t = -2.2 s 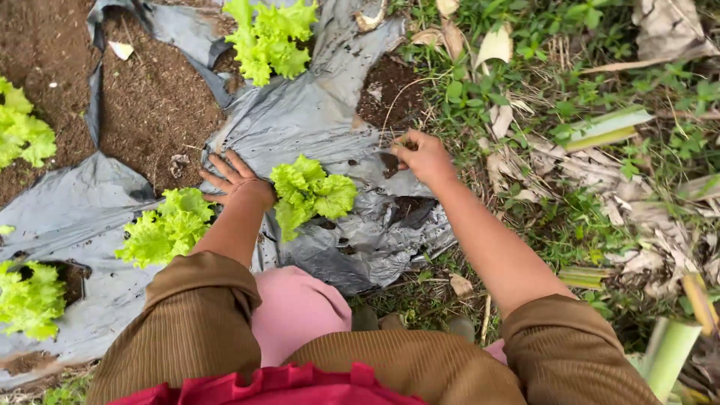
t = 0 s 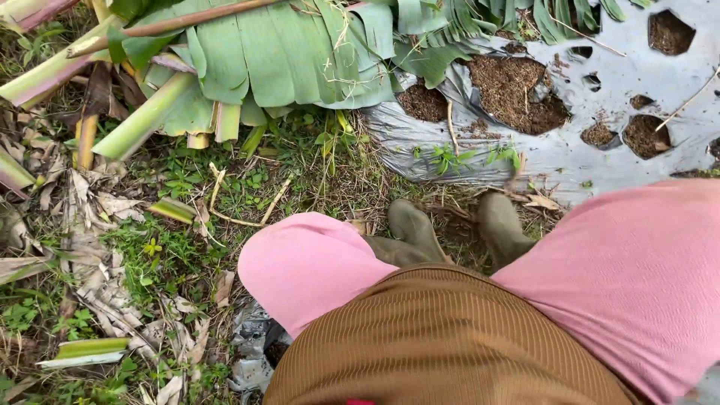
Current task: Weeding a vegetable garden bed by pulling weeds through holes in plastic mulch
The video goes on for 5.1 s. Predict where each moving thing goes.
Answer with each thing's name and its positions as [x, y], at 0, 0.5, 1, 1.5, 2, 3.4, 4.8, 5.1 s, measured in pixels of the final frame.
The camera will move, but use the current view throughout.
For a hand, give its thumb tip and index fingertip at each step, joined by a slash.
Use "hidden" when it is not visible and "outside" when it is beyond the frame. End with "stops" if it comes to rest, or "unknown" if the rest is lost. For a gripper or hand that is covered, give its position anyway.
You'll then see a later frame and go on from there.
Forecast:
small green weed sprigs: hidden hidden outside [680, 170] [682, 171] [699, 167] [687, 205] [661, 205]
right hand: [666, 208]/[655, 220] [658, 178]/[666, 206] outside [675, 174]/[687, 175] [690, 175]/[703, 169] [706, 168]/[702, 164] [695, 204]/[697, 190] [672, 207]/[677, 203]

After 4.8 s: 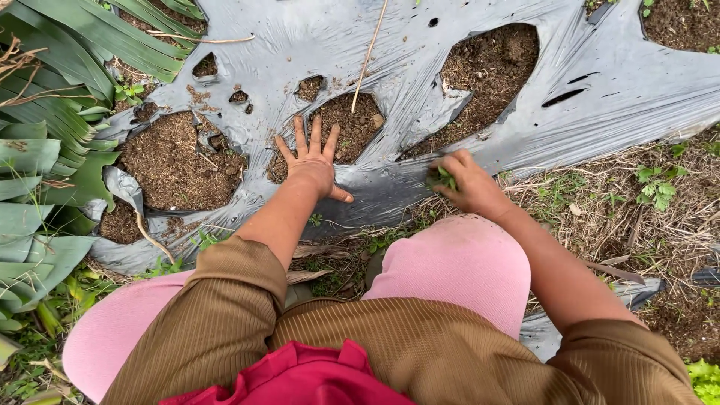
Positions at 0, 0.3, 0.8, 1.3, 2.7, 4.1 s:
small green weed sprigs: [444, 177] [435, 172] [495, 138] outside outside outside
left hand: [352, 201]/[335, 126] [351, 201]/[334, 126] [360, 173]/[328, 110] [339, 89]/[275, 26] [325, 82]/[271, 20] [343, 85]/[274, 23]
right hand: [438, 184]/[435, 164] [437, 178]/[436, 175] [469, 149]/[476, 139] outside outside outside

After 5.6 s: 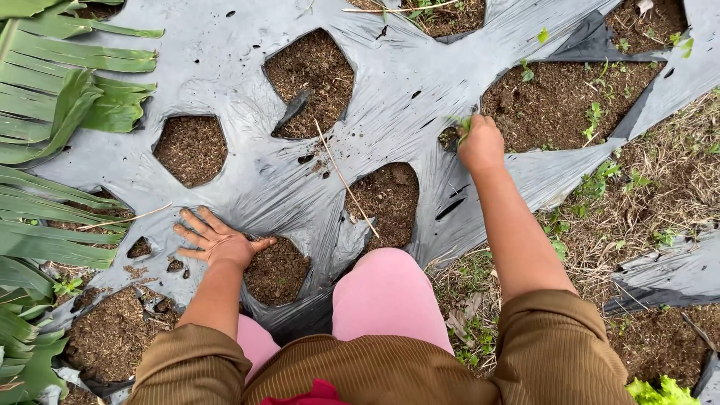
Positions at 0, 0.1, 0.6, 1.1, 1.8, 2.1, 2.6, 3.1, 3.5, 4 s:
small green weed sprigs: [464, 126] [472, 126] [497, 159] [481, 137] [462, 108] [449, 123] [445, 123] [435, 125] [429, 126] [443, 119]
left hand: [273, 240]/[200, 210] [274, 240]/[201, 210] [275, 242]/[202, 212] [294, 157]/[222, 138] [308, 158]/[232, 135] [306, 154]/[232, 132] [300, 157]/[230, 136] [302, 170]/[228, 146] [301, 164]/[224, 139] [488, 184]/[423, 162]
right hand: [460, 129]/[472, 129] [461, 130]/[472, 130] [468, 168]/[471, 165] [520, 59]/[535, 67] [456, 110]/[463, 111] [446, 125]/[454, 123] [445, 129]/[451, 126] [446, 153]/[457, 146] [440, 148]/[444, 138] [447, 127]/[445, 123]

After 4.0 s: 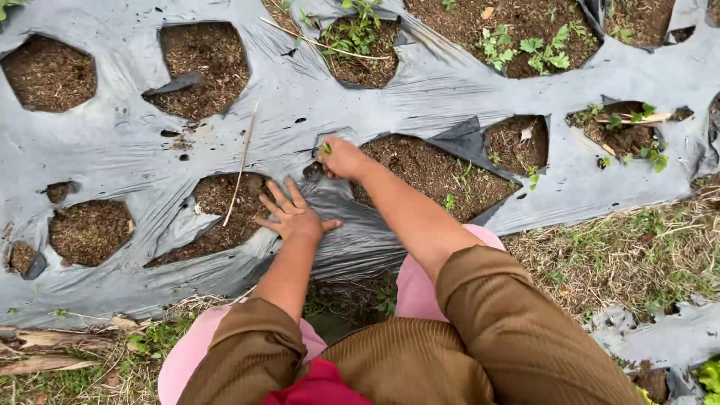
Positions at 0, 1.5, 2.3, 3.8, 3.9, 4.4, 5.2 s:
small green weed sprigs: [325, 149] [456, 202] [532, 158] [495, 116] [497, 117] [481, 179] [488, 258]
left hand: [339, 222]/[288, 178] [329, 276]/[306, 242] [316, 297]/[295, 266] [303, 306]/[275, 279] [298, 308]/[270, 283] [305, 298]/[278, 273] [325, 238]/[292, 212]
right hand: [324, 157]/[328, 153] [452, 208]/[452, 202] [516, 166]/[535, 157] [488, 122]/[497, 116] [492, 120]/[500, 117] [479, 185]/[487, 171] [490, 271]/[485, 260]

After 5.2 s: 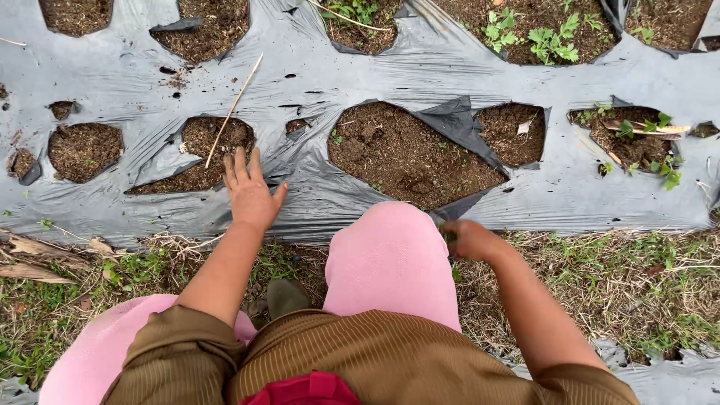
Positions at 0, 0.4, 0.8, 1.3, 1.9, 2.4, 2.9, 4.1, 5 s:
bunch of broad-leaved weeds: [499, 30] [499, 30] [482, 23] outside [551, 7] outside outside outside [336, 14]
thin curved dry twig: [347, 18] [347, 18] [347, 18] [347, 18] [347, 18] [347, 18] [347, 18] outside outside
left hand: [284, 185]/[254, 151] [323, 142]/[272, 101] [329, 140]/[272, 97] [331, 146]/[268, 99] [330, 141]/[272, 99] [332, 138]/[274, 95] stops
right hand: [446, 246]/[445, 237] [490, 101]/[502, 94] [470, 29]/[488, 32] outside/[603, 4] [526, 30]/[540, 36] outside outside outside [342, 26]/[351, 7]

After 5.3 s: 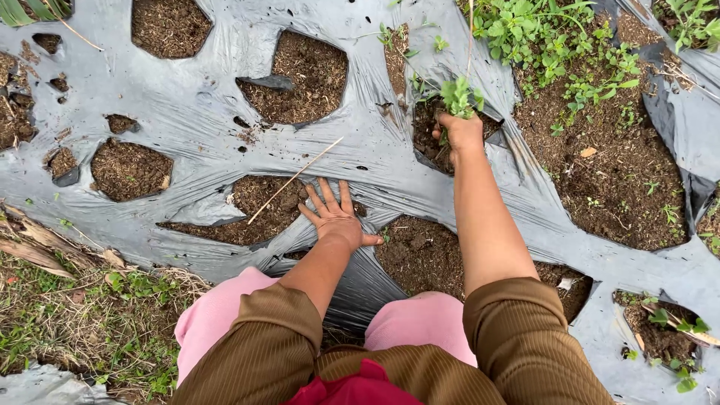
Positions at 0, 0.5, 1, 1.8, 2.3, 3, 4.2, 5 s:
bunch of broad-leaved weeds: [459, 97] [464, 99] [444, 72] [473, 113] [435, 144] [440, 142] [454, 382] [454, 382]
thin curved dry twig: [470, 39] [480, 38] [453, 24] [461, 63] [417, 117] [405, 110] hidden hidden
right hand: [437, 115]/[450, 108] [434, 104]/[447, 101] [427, 87]/[438, 79] [491, 128]/[490, 115] [451, 157]/[450, 138] [462, 148]/[455, 134] outside outside

